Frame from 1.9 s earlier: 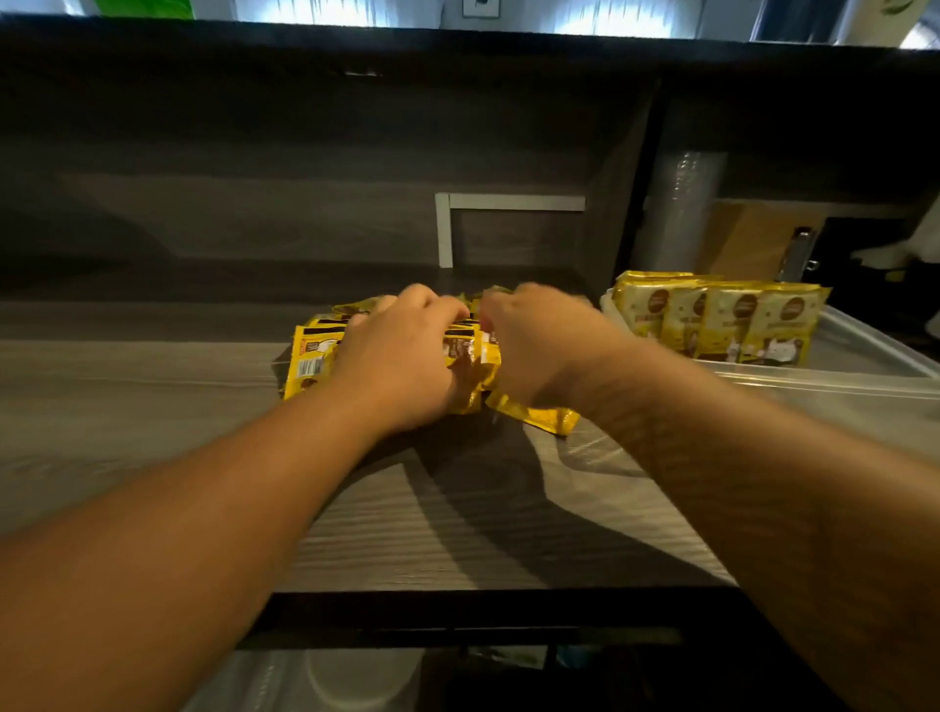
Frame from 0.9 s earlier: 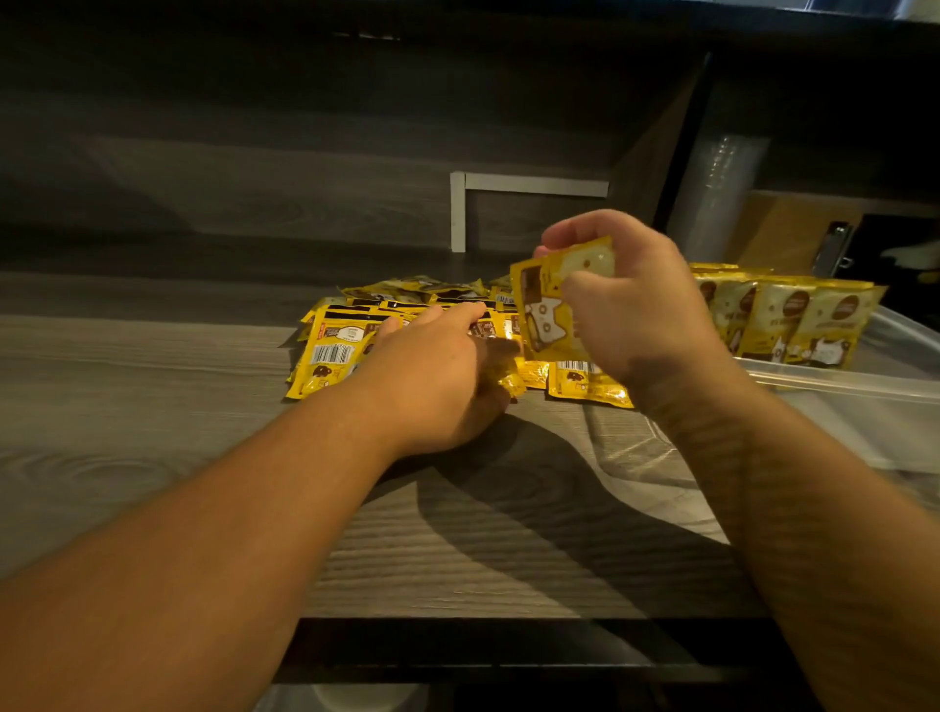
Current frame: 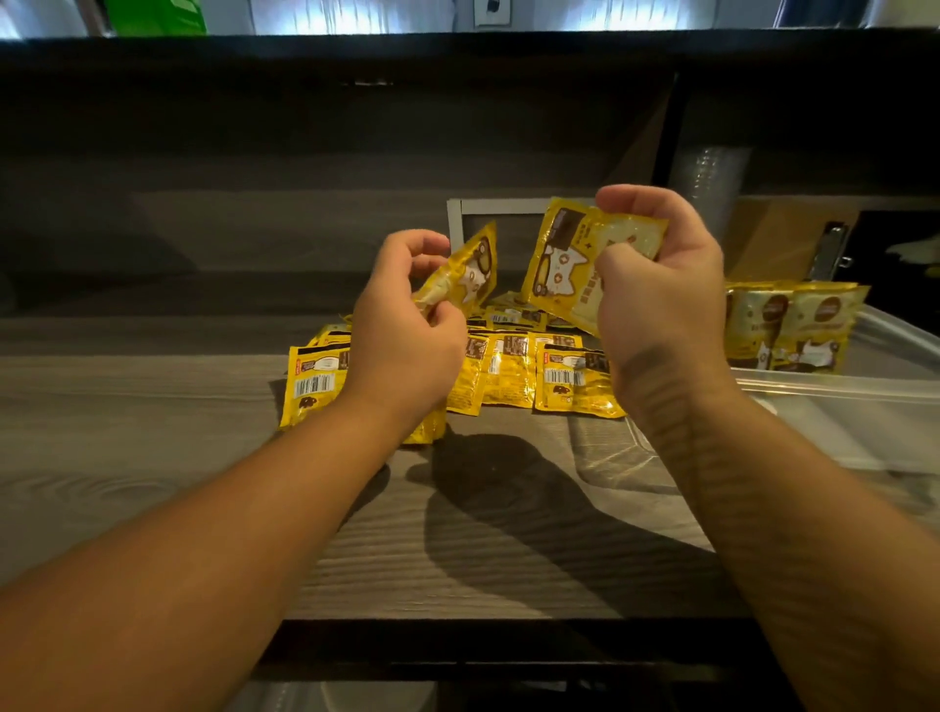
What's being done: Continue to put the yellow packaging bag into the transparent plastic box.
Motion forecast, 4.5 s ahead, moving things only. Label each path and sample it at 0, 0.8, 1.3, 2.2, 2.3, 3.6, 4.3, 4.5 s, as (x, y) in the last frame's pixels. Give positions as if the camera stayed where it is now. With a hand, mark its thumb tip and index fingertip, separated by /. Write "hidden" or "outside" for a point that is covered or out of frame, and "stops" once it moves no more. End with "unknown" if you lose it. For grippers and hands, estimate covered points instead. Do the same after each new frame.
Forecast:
yellow cat-print packet: (590, 267) (899, 204) (900, 244) (756, 347) (753, 346) (725, 348) stops
yellow cat-print packet: (461, 279) (729, 289) (701, 340) (664, 358) (664, 357) (664, 339) stops
yellow cat-print packet: hidden hidden hidden hidden hidden (392, 397) (355, 325) (354, 322)
yellow cat-print packet: hidden hidden hidden hidden hidden (450, 397) (413, 387) (380, 415)
left hand: (452, 305)/(454, 244) (715, 249)/(727, 196) (721, 322)/(721, 264) (681, 342)/(701, 266) (692, 349)/(696, 264) (417, 421)/(417, 365) (323, 291)/(351, 342) (316, 283)/(350, 325)
right hand: (606, 260)/(602, 193) (889, 166)/(907, 129) (871, 197)/(880, 157) (712, 328)/(718, 286) (716, 333)/(718, 283) (440, 414)/(402, 348) (394, 412)/(387, 354) (398, 427)/(344, 382)

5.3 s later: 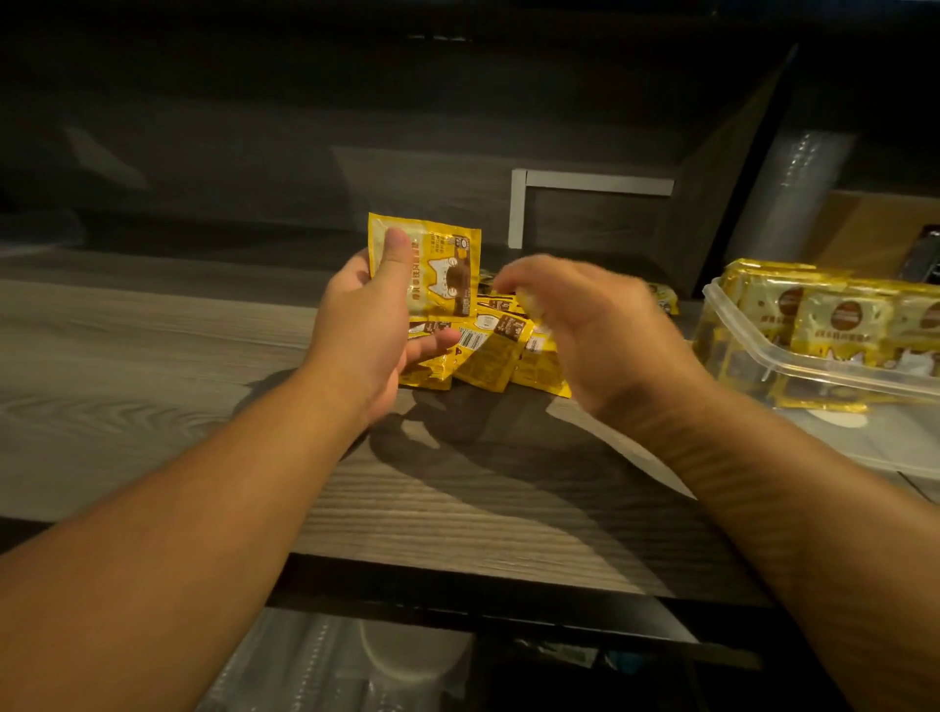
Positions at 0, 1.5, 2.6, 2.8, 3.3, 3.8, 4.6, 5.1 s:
yellow cat-print packet: (426, 267) (920, 332) (879, 346) (873, 367) (854, 366) (820, 337) stops
yellow cat-print packet: (532, 308) outside outside outside (926, 340) stops
left hand: (393, 225)/(410, 243) (894, 319)/(912, 280) (868, 347)/(888, 274) (890, 380)/(877, 292) (881, 363)/(889, 277) (903, 326)/(872, 220) (496, 355)/(491, 300) (515, 366)/(499, 286)
right hand: (543, 307)/(485, 274) outside (935, 335)/outside (921, 335)/(936, 315) (877, 366)/(872, 263) (879, 360)/(860, 254) (491, 370)/(493, 296) (522, 365)/(521, 288)

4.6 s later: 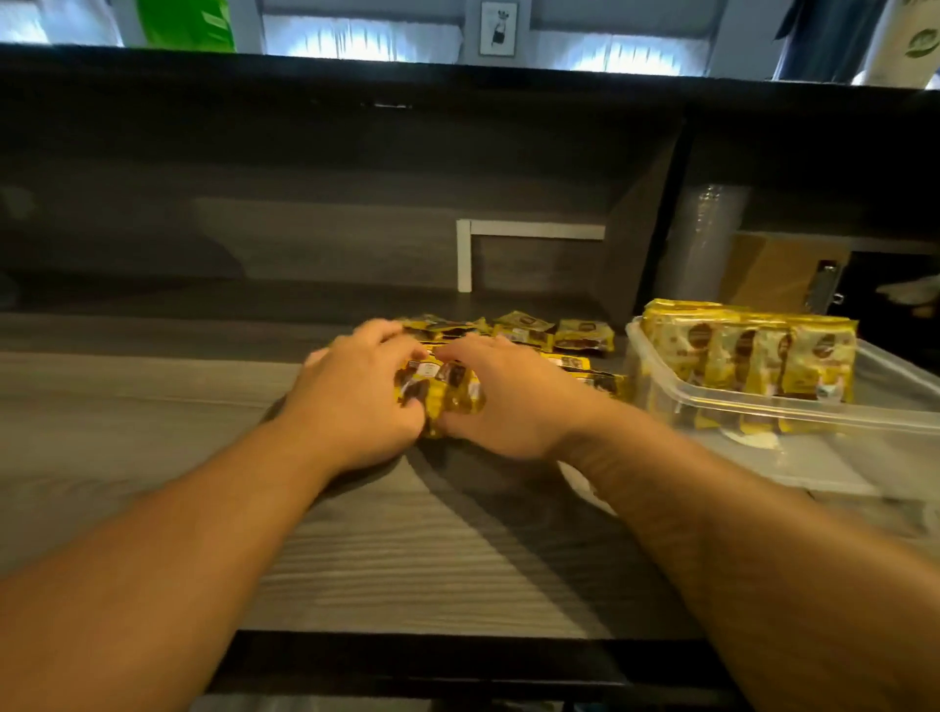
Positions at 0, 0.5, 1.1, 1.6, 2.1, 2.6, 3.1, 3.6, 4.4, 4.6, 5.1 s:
yellow cat-print packet: (464, 388) (477, 386) (505, 340) (519, 313) (584, 270) (869, 246) (890, 364) (865, 364) (767, 370) (757, 371) (749, 372)
yellow cat-print packet: (421, 388) (431, 382) (429, 371) (418, 339) (468, 305) (695, 267) (783, 321) (728, 362) (681, 398) stops
left hand: (434, 402)/(430, 347) (455, 410)/(438, 333) (458, 372)/(451, 333) (454, 344)/(455, 332) (403, 262)/(437, 296) (671, 257)/(659, 224) (766, 297)/(763, 265) (728, 338)/(732, 302) (719, 383)/(718, 306) stops
right hand: (428, 417)/(430, 344) (462, 409)/(458, 334) (536, 312)/(503, 307) (543, 309)/(565, 260) (601, 259)/(625, 226) (894, 196)/(902, 153) (872, 335)/(834, 293) (829, 327)/(802, 306) (727, 363)/(732, 302) (740, 397)/(721, 284) (741, 403)/(716, 306)

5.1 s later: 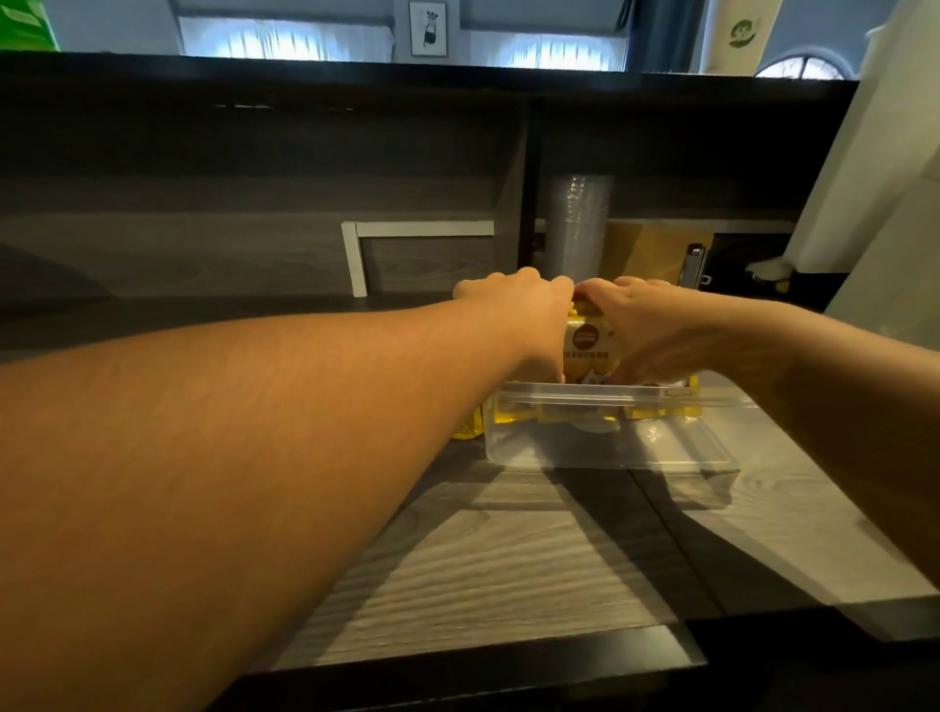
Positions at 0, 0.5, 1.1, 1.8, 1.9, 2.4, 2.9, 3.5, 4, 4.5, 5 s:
yellow cat-print packet: (526, 393) (508, 364) (508, 364) (508, 364) (508, 364) (508, 364) hidden hidden hidden hidden hidden
yellow cat-print packet: hidden hidden (251, 411) (160, 365) (181, 384) (236, 379) (254, 337) (602, 330) (614, 368) (579, 374) hidden
yellow cat-print packet: hidden hidden (307, 416) (296, 413) (302, 405) (347, 351) (355, 291) (716, 175) (731, 279) (658, 362) (658, 397)
left hand: (566, 379)/(565, 299) (469, 285)/(450, 212) (243, 449)/(261, 373) (176, 398)/(192, 318) (179, 407)/(209, 316) (223, 382)/(226, 350) (222, 329)/(218, 303) (602, 298)/(606, 270) (623, 346)/(607, 300) (622, 334)/(600, 287) (376, 366)/(372, 334)
right hand: (590, 391)/(566, 297) (479, 309)/(467, 216) (247, 454)/(281, 382) (256, 454)/(281, 396) (273, 444)/(288, 380) (368, 348)/(348, 292) (385, 278)/(409, 237) (729, 142)/(762, 85) (730, 260)/(737, 217) (646, 348)/(647, 312) (537, 312)/(523, 260)

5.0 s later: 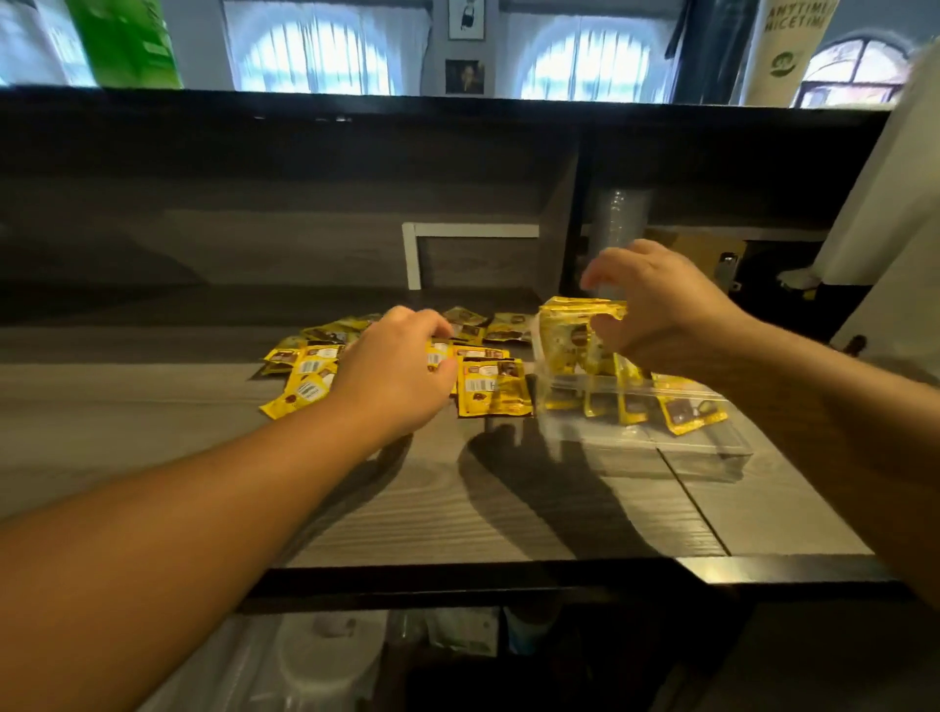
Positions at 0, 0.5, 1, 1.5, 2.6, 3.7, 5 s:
yellow cat-print packet: hidden (349, 401) (271, 348) (339, 322) (598, 352) (574, 380) (560, 361)
yellow cat-print packet: hidden (395, 391) (327, 412) (402, 369) (671, 337) (630, 355) (615, 376)
left hand: (457, 355)/(453, 330) (369, 408)/(354, 371) (271, 375)/(256, 319) (302, 327)/(316, 299) (587, 342)/(609, 305) (611, 382)/(599, 305) (587, 315)/(575, 245)
right hand: (590, 318)/(580, 275) (406, 410)/(388, 362) (336, 420)/(320, 395) (422, 353)/(399, 319) (672, 336)/(673, 312) (625, 388)/(613, 300) (600, 258)/(582, 249)

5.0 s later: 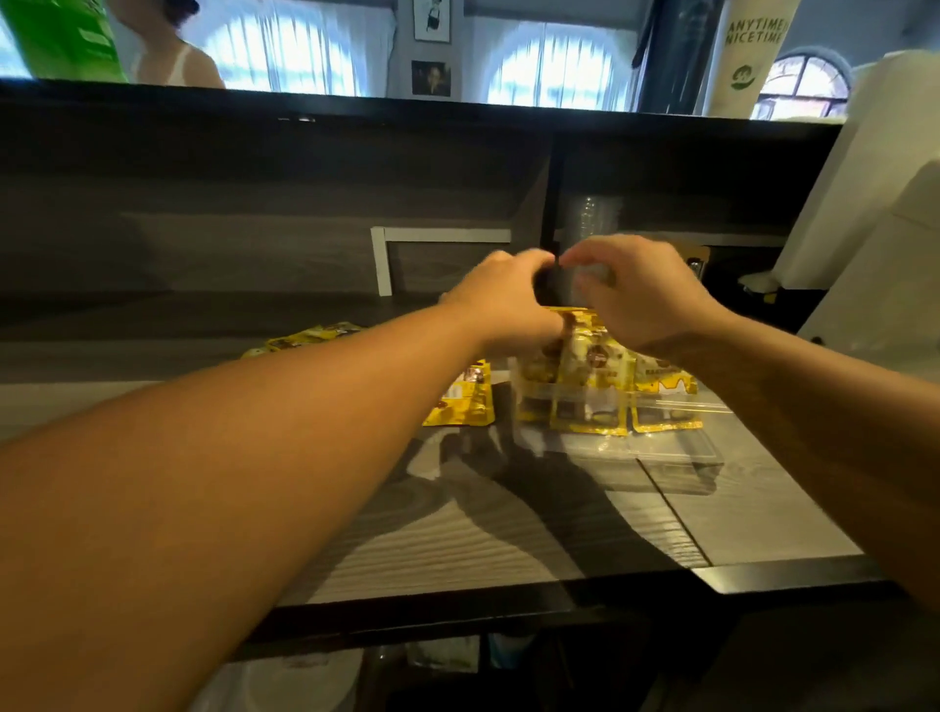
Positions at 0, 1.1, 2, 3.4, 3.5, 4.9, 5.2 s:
yellow cat-print packet: hidden (378, 418) (326, 343) (590, 371) (584, 372) (555, 396) (554, 393)
yellow cat-print packet: hidden (413, 372) (442, 347) (707, 288) (710, 295) (615, 372) (620, 372)
left hand: (566, 325)/(552, 253) (381, 396)/(385, 379) (310, 352)/(320, 331) (575, 344)/(578, 314) (574, 353)/(575, 323) (577, 386)/(587, 306) (578, 385)/(586, 302)
right hand: (578, 268)/(559, 258) (416, 393)/(396, 345) (429, 361)/(435, 301) (725, 299)/(743, 263) (731, 296)/(746, 263) (604, 370)/(611, 338) (615, 389)/(610, 323)

